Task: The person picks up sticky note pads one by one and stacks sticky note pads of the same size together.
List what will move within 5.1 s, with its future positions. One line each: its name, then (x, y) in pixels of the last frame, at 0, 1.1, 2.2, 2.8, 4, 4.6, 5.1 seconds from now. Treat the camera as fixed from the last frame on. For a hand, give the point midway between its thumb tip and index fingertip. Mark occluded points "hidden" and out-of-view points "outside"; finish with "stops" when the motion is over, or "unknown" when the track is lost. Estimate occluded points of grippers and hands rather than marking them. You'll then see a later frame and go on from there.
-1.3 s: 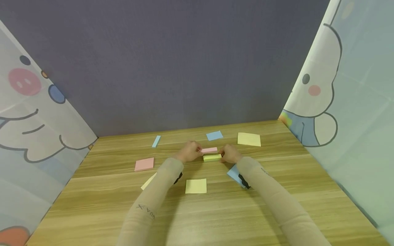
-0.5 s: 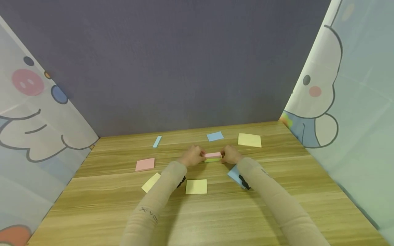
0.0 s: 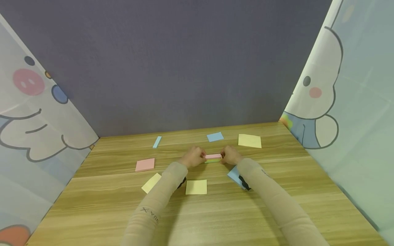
left hand: (206, 160) (207, 161) (205, 165) (205, 165) (164, 144) (153, 149) (153, 149)

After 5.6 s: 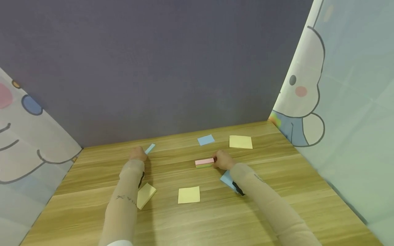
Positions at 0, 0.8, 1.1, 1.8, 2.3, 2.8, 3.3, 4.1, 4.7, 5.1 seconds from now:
narrow blue sticky note pad: (150, 149) (150, 150) (151, 150) (153, 151) (155, 149) (159, 149) (162, 149) (170, 148) (176, 147) (181, 148)
left hand: (138, 158) (140, 160) (142, 158) (143, 160) (146, 155) (151, 156) (154, 155) (160, 154) (168, 153) (173, 153)

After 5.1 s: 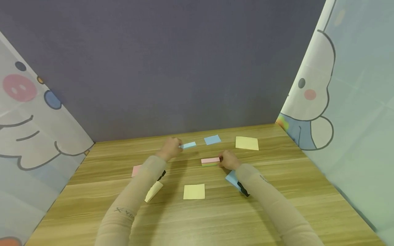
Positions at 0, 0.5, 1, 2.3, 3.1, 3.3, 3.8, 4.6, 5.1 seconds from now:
narrow blue sticky note pad: (188, 146) (194, 149) (199, 151) (210, 158) stops
left hand: (181, 150) (187, 153) (193, 155) (203, 162) (205, 163) (205, 163) (204, 163) (205, 164) (201, 167)

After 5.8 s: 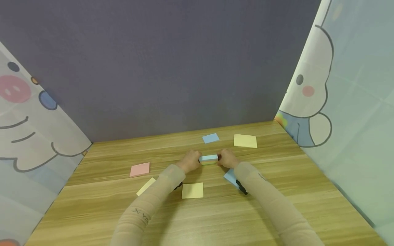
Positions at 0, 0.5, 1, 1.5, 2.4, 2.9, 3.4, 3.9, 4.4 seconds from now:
medium yellow sticky note pad: (193, 190) (193, 190) (193, 190) (193, 190) (193, 190) (190, 187) (186, 182) (184, 178) (183, 178)
left hand: (201, 165) (201, 165) (196, 166) (186, 173) (185, 196) (182, 193) (177, 188) (174, 184) (174, 184)
right hand: (217, 166) (217, 166) (215, 164) (216, 160) (197, 196) (195, 192) (191, 187) (188, 182) (188, 182)

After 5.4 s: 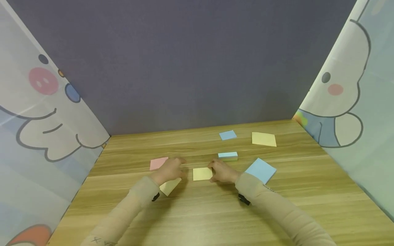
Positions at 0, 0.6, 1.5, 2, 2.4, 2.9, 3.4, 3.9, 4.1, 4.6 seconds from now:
medium yellow sticky note pad: (169, 184) (170, 183) (172, 181) (173, 180) (172, 180) (172, 180) (173, 180) (173, 181) (174, 180) (179, 176)
left hand: (184, 172) (168, 192) (165, 193) (166, 190) (164, 191) (164, 190) (164, 188) (165, 189) (166, 187) (171, 185)

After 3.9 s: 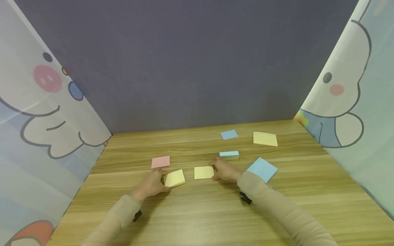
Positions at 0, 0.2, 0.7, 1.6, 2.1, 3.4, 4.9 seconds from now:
medium yellow sticky note pad: (175, 178) (176, 177) (181, 174) (194, 168) (198, 168) (203, 169) (204, 171)
left hand: (166, 187) (167, 185) (172, 183) (186, 174) (191, 174) (197, 174) (198, 176)

